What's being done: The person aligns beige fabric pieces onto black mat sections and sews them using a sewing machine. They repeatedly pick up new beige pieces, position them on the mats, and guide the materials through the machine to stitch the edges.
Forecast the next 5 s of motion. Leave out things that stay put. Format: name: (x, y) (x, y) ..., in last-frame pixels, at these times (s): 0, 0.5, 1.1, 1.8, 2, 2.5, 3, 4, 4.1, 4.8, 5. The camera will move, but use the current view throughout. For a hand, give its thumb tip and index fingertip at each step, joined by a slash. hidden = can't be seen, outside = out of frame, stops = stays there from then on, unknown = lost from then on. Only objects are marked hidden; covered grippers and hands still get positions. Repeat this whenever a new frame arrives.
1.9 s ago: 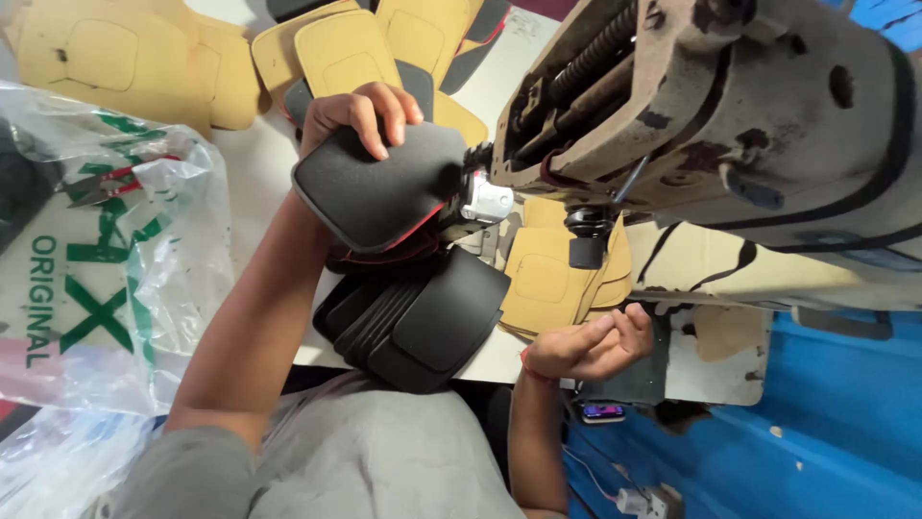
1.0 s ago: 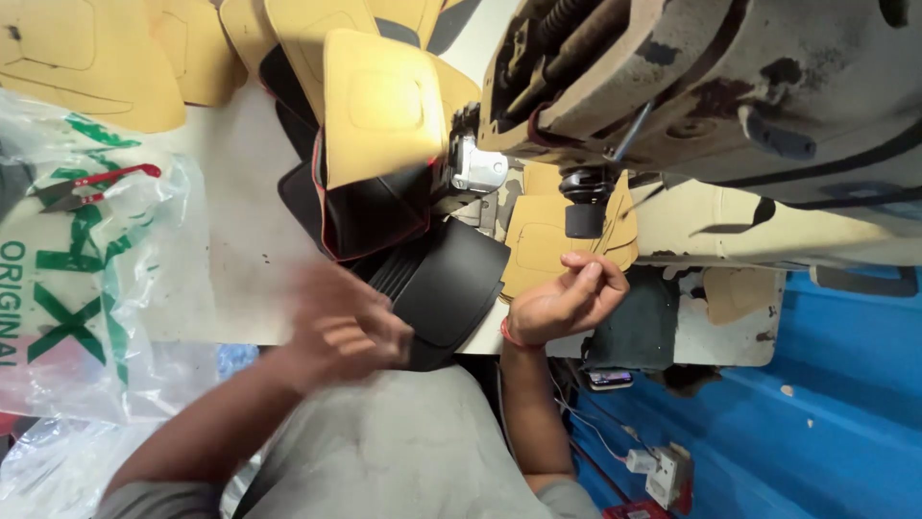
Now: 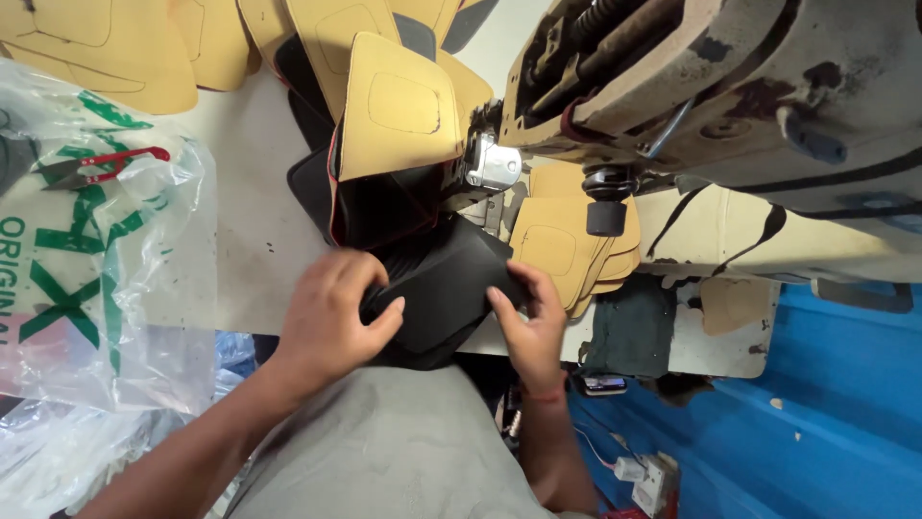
dark grey mat piece with red edge: (386, 206) (386, 206) (386, 206) (412, 230) (413, 232) (405, 240) (418, 196) (420, 178) (419, 174) (421, 144) (424, 130)
stack of black mat pieces: (436, 293) (404, 298) (398, 314) (422, 313) stops
left hand: (397, 307)/(376, 287) (383, 321)/(367, 266) (338, 245)/(307, 202) (400, 262)/(408, 263) (397, 259)/(403, 260) (376, 253)/(376, 197) (410, 186)/(394, 117) (418, 160)/(405, 85) (413, 163)/(393, 88) (422, 171)/(388, 91) (424, 156)/(392, 75)
right hand: (487, 296)/(502, 266) (430, 265)/(441, 236) (450, 272)/(467, 238) (509, 286)/(484, 247) (469, 260)/(466, 230) (473, 258)/(468, 262) (468, 250)/(454, 253) (465, 244)/(449, 252) (464, 249)/(446, 260) (473, 224)/(449, 233) (474, 218)/(450, 229)

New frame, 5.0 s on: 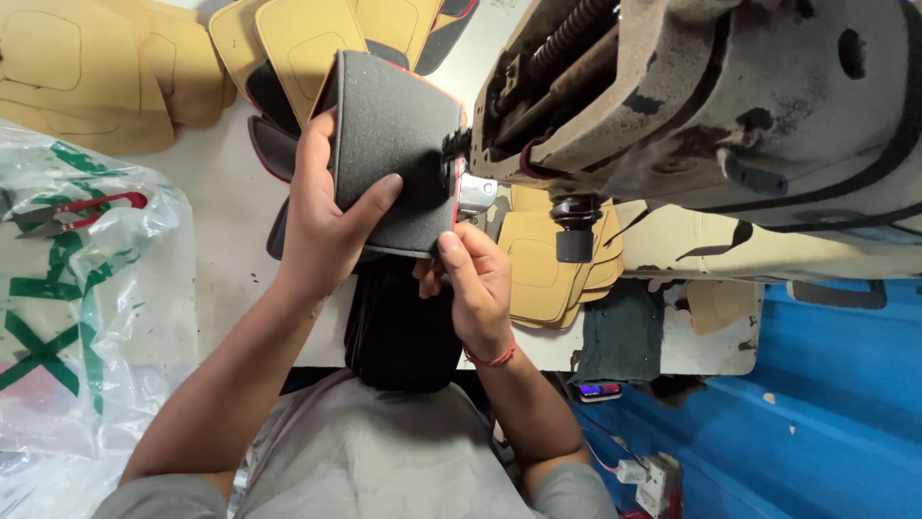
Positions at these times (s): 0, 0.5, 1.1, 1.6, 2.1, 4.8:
dark grey mat piece with red edge: (396, 156) (396, 125) (391, 104) (395, 97) (411, 102) (359, 134)
left hand: (396, 184)/(360, 107) (392, 153)/(359, 76) (394, 129)/(361, 59) (405, 123)/(329, 21) (403, 179)/(407, 122) (322, 153)/(257, 99)
right hand: (451, 239)/(429, 251) (684, 303)/(702, 289) (728, 274)/(780, 273) (814, 302)/(818, 280) (908, 279)/outside unknown

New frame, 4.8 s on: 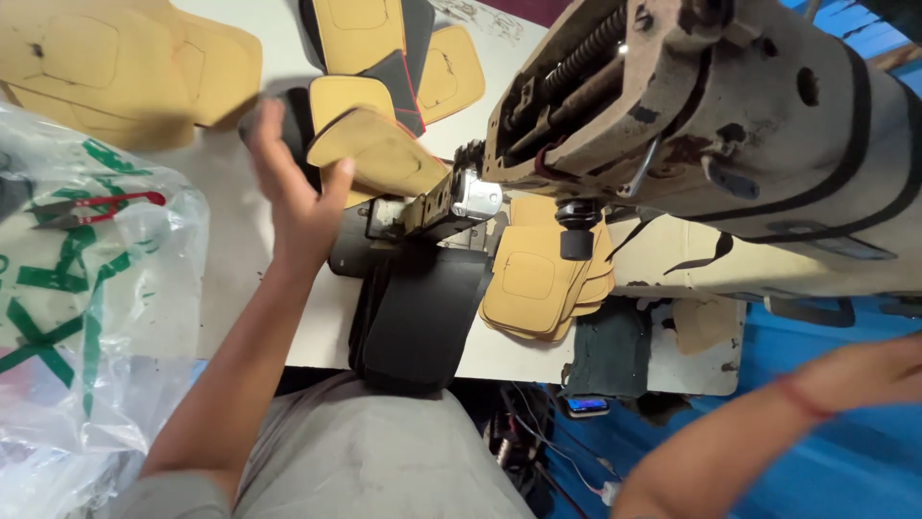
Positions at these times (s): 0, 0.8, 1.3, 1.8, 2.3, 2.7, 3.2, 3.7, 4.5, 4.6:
dark grey mat piece with red edge: (377, 153) (399, 219) (399, 219) (399, 219) (399, 219) (399, 219) (399, 219) (399, 219) (399, 219) hidden
black mat piece: (424, 319) (424, 319) (444, 350) (440, 338) (438, 331) (433, 320) (436, 268) hidden hidden hidden
beige fabric piece: (527, 278) (527, 278) (527, 278) (527, 278) (524, 279) (556, 302) (426, 330) (419, 321) (398, 278) (397, 274)
left hand: (346, 166)/(293, 114) (431, 311)/(411, 267) (439, 354)/(438, 339) (434, 326)/(430, 318) (428, 319)/(426, 309) (418, 303)/(424, 285) (394, 285)/(417, 292) (398, 298)/(415, 278) (380, 246)/(389, 227) (379, 243)/(389, 221)

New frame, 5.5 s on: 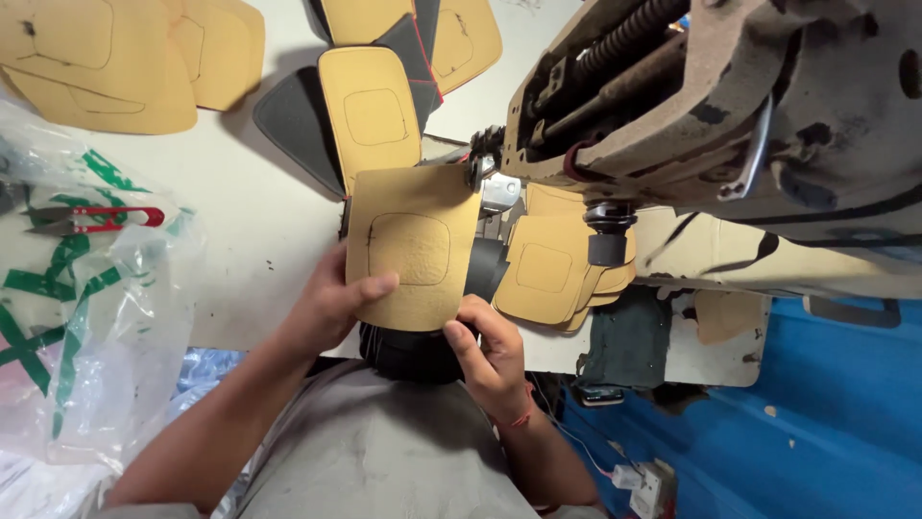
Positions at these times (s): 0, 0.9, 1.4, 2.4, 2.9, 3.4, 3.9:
beige fabric piece: (411, 249) (418, 186) (426, 139) (401, 191) (404, 160) (399, 158) (407, 206)
left hand: (389, 272)/(404, 235) (408, 224)/(419, 188) (415, 175)/(418, 133) (430, 230)/(426, 217) (430, 192)/(430, 183) (391, 192)/(426, 217) (460, 271)/(486, 272)
right hand: (452, 326)/(444, 322) (464, 267)/(450, 269) (423, 312)/(424, 306) (415, 311)/(418, 301) (414, 309)/(418, 300) (418, 308)/(424, 299) (469, 302)/(466, 290)

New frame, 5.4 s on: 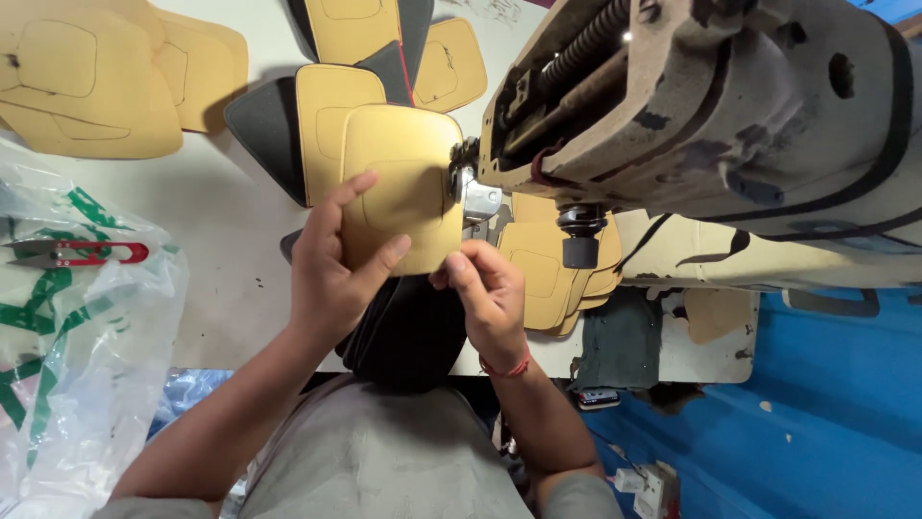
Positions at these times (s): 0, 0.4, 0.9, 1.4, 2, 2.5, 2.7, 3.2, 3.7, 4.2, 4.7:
beige fabric piece: (402, 189) (398, 151) (403, 135) (410, 171) stops
black mat piece: (418, 324) (418, 324) (418, 324) (418, 324) (418, 324) (418, 324) (420, 320) (401, 294) (473, 278) (466, 278) hidden
beige fabric piece: (534, 275) (534, 275) (534, 275) (534, 275) (545, 262) (513, 270) (488, 283) (573, 298) (415, 312) (403, 312) (397, 312)
left hand: (402, 243)/(372, 177) (400, 196)/(364, 128) (399, 175)/(361, 103) (432, 292)/(428, 251) (432, 308)/(402, 247) (432, 311)/(408, 252) (426, 308)/(417, 248) (388, 292)/(383, 273) (363, 279)/(403, 265) (379, 294)/(399, 268) (373, 290)/(395, 266)
right hand: (456, 260)/(441, 263) (694, 297)/(716, 291) (734, 292)/(779, 291) (528, 288)/(575, 273) (536, 278)/(555, 270) (517, 294)/(513, 283) (510, 297)/(508, 295) (604, 303)/(594, 285) (461, 326)/(467, 300) (449, 326)/(464, 293) (449, 324)/(468, 289)

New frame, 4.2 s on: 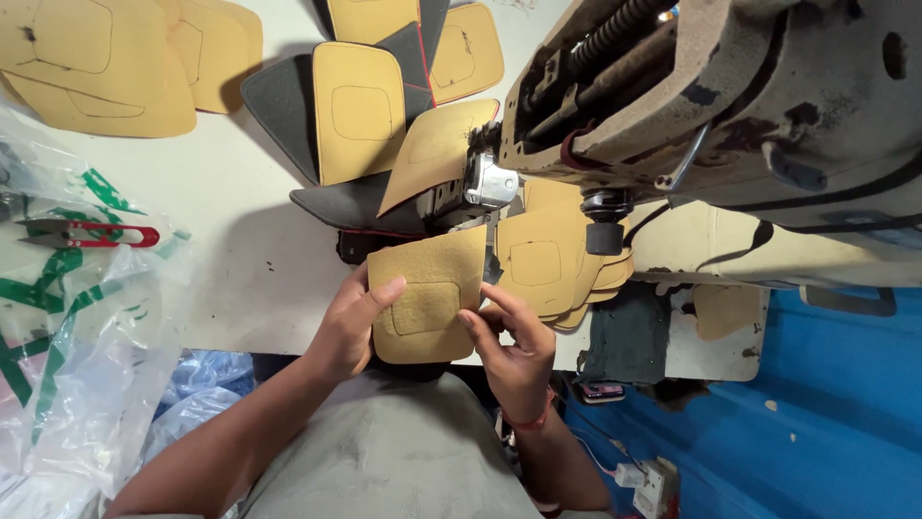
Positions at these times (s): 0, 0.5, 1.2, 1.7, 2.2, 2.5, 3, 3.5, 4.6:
beige fabric piece: (425, 298) (420, 298) (415, 261) (414, 251) (415, 248) (413, 248) (417, 240) (416, 239) (383, 277)
left hand: (396, 282)/(414, 257) (389, 278)/(411, 255) (390, 235)/(408, 213) (387, 222)/(408, 198) (387, 217)/(409, 188) (394, 268)/(403, 234) (404, 262)/(394, 206) (412, 238)/(366, 151) (375, 282)/(353, 221)
right hand: (465, 317)/(481, 284) (465, 314)/(485, 280) (484, 271)/(485, 263) (739, 288)/(798, 287) (555, 303)/(556, 282) (466, 314)/(454, 309) (573, 306)/(574, 293) outside (653, 276)/(705, 246)

